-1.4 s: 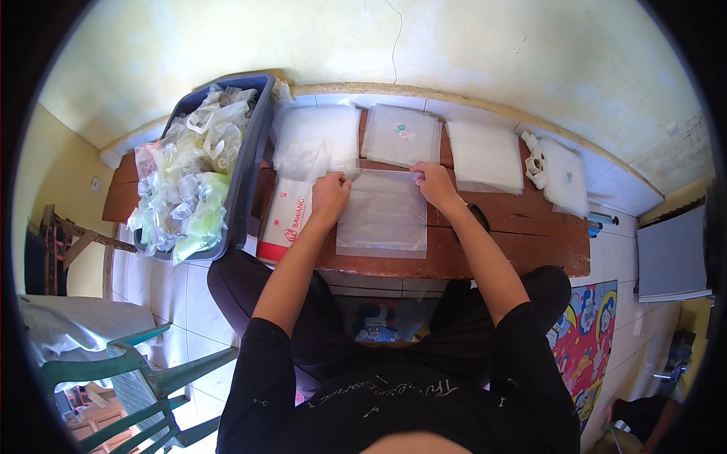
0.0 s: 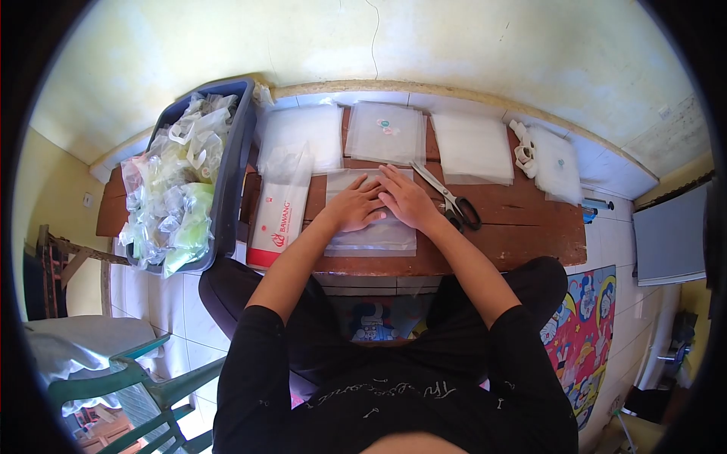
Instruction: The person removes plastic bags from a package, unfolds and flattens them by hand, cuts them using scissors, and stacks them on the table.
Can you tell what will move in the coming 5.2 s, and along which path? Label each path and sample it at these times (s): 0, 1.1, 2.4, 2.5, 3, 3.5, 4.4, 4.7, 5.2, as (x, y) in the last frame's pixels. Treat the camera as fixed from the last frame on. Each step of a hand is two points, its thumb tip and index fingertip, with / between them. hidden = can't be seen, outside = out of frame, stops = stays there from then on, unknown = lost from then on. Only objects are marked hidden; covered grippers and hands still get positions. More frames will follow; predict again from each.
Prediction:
black-handled scissors: (450, 200) (446, 196) (462, 188) (463, 188) (463, 183) (451, 173) stops
right hand: (385, 195)/(381, 177) (447, 207)/(450, 194) (476, 203)/(469, 182) (479, 204)/(469, 182) (483, 199)/(470, 178) (469, 190)/(456, 171) (463, 181)/(451, 167) stops

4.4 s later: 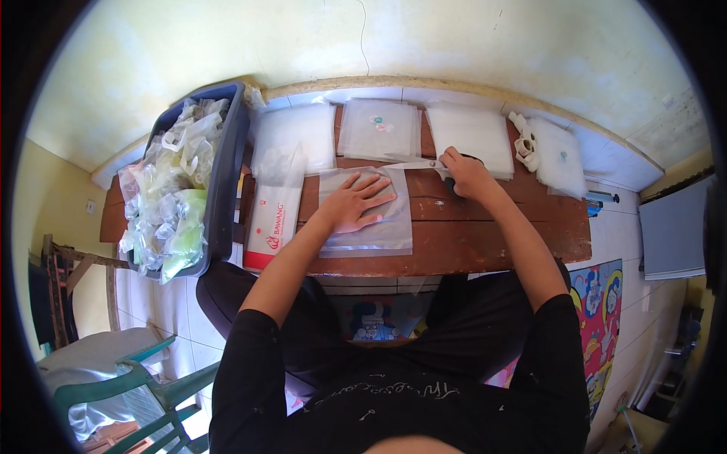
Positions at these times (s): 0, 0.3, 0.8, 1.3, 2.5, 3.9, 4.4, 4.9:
black-handled scissors: (436, 166) (441, 170) (438, 166) (436, 165) (435, 166) (427, 165) (421, 164) (419, 160)
right hand: (460, 177)/(447, 163) (464, 178)/(453, 167) (460, 175)/(449, 164) (457, 175)/(450, 165) (451, 171)/(448, 165) (443, 169)/(440, 164) (437, 166)/(433, 160) (437, 164)/(432, 158)

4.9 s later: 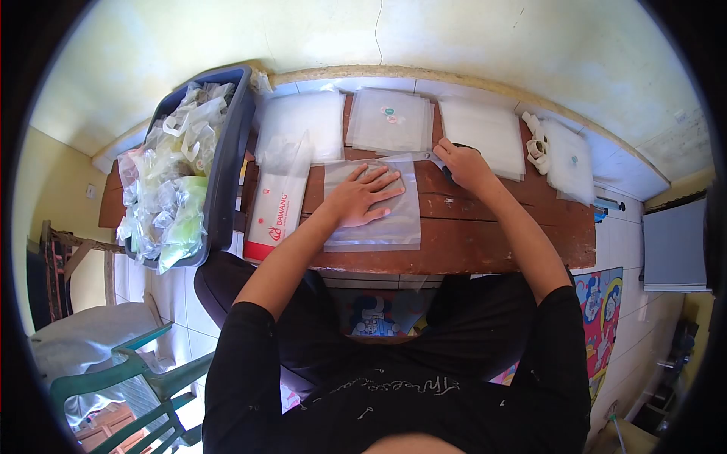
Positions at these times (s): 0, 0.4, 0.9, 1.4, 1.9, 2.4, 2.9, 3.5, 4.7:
black-handled scissors: (431, 155) (432, 155) (429, 154) (420, 155) (415, 153) (401, 149) (399, 147) (397, 146) (351, 143)
right hand: (448, 161)/(444, 154) (450, 159)/(444, 152) (447, 159)/(442, 152) (439, 159)/(434, 151) (432, 158)/(428, 150) (420, 153)/(412, 145) (420, 148)/(411, 141) (417, 148)/(407, 140) (371, 142)/(362, 137)

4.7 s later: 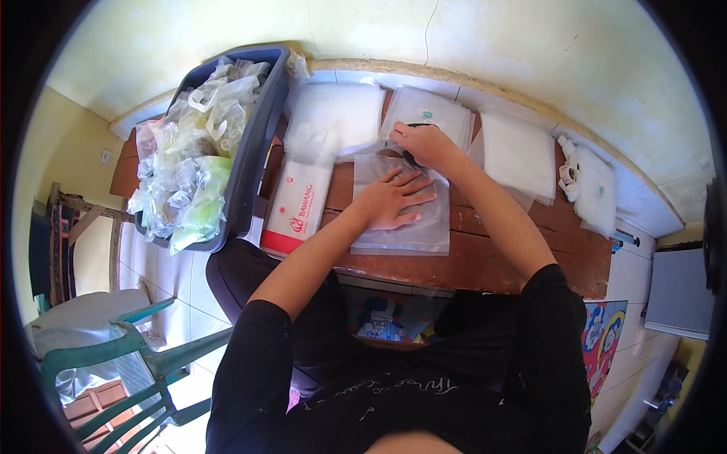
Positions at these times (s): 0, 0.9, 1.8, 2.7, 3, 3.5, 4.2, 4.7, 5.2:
black-handled scissors: (389, 143) (494, 203) (489, 228) (503, 238) stops
clear plastic sheet: (507, 166) (507, 166) (507, 166) (515, 177) (517, 177) (517, 171) (524, 160) stops
left hand: (420, 217)/(434, 195) (420, 214)/(430, 189) (395, 234)/(402, 212) (457, 200)/(461, 183) (479, 183)/(483, 168) (488, 174)/(486, 171) (500, 189)/(500, 171) (483, 185)/(485, 169) (377, 209)/(370, 184)
right hand: (410, 145)/(401, 138) (489, 223)/(499, 200) (500, 249)/(499, 224) (515, 191)/(516, 182) (531, 192)/(551, 181) (532, 184)/(543, 180) (549, 177)/(560, 161) (553, 166)/(564, 155) (441, 190)/(455, 178)

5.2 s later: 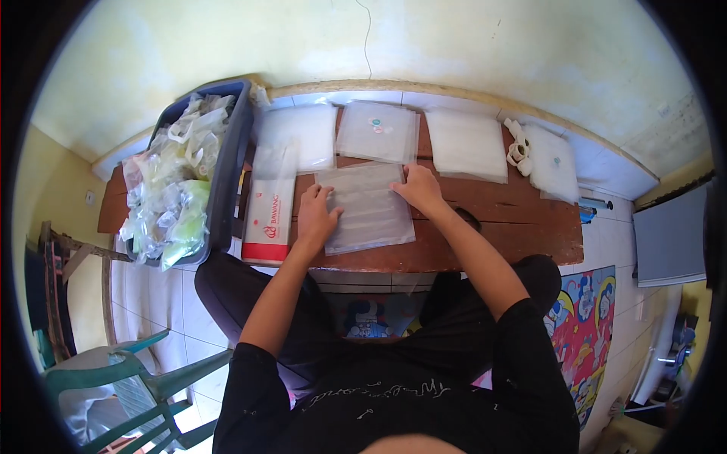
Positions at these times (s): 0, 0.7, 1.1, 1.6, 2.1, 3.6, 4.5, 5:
clear plastic bag: (365, 207) (358, 203) (349, 185) (347, 198) (358, 203) (285, 145) (293, 136) (293, 140)
red and white bag package: (269, 209) (269, 209) (269, 209) (269, 209) (268, 214) (293, 236) stops
left hand: (339, 210)/(330, 189) (319, 193)/(322, 184) (299, 167)/(302, 162) (305, 189)/(303, 177) (298, 204)/(293, 184) (257, 151)/(249, 138) (290, 152)/(285, 137) (293, 203)/(287, 184)
right hand: (394, 185)/(405, 172) (379, 169)/(394, 151) (370, 150)/(382, 151) (368, 175)/(369, 154) (386, 184)/(384, 169) (319, 113)/(304, 107) (313, 147)/(308, 128) (300, 198)/(301, 180)

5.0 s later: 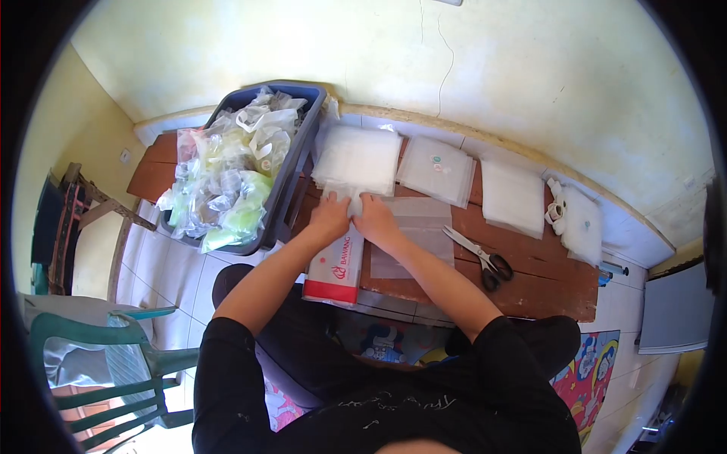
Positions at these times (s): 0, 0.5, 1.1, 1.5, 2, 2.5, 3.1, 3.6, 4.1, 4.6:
clear plastic bag: (412, 237) (412, 237) (412, 231) (445, 250) (444, 218) (454, 214) (434, 223) (431, 220) (511, 185) (523, 198)
left hand: (349, 220)/(347, 200) (349, 235)/(345, 216) (398, 247)/(399, 240) (416, 228)/(417, 226) (395, 202)/(405, 200) (415, 215)/(412, 196) (399, 193)/(407, 190) (405, 204)/(400, 170) (482, 165)/(477, 138) (503, 170)/(503, 160)
right hand: (357, 216)/(361, 200) (360, 228)/(358, 210) (431, 258)/(433, 243) (456, 220)/(450, 227) (476, 215)/(485, 180) (476, 229)/(477, 190) (479, 214)/(483, 197) (475, 216)/(476, 204) (548, 185)/(552, 169) (546, 204)/(549, 191)

